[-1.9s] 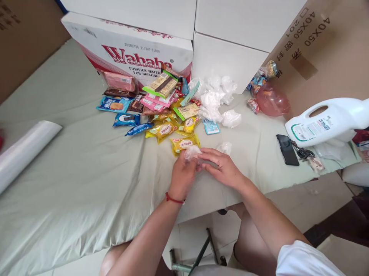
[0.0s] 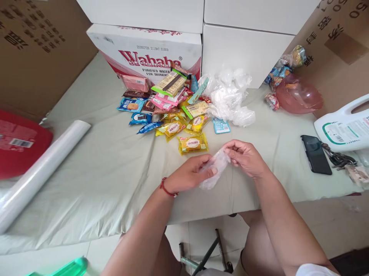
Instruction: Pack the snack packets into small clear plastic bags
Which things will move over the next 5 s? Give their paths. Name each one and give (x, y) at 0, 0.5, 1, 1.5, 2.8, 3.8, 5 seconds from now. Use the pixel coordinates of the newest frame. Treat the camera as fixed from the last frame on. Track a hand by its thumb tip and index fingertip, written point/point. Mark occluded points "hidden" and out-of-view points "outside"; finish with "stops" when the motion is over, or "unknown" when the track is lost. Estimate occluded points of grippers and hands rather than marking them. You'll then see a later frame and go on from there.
small clear plastic bag: (214, 168) (211, 160) (204, 155) (204, 159) (203, 174) (196, 176) (192, 192)
left hand: (217, 164)/(217, 165) (207, 151)/(204, 157) (184, 135)/(184, 146) (186, 146)/(188, 152) (175, 156)/(169, 163) (179, 184)/(172, 164) (166, 174)/(161, 181)
right hand: (226, 149)/(224, 149) (215, 149)/(219, 151) (223, 148)/(227, 140) (233, 153)/(225, 157) (227, 152)/(225, 140) (216, 155)/(218, 151) (226, 182)/(225, 179)

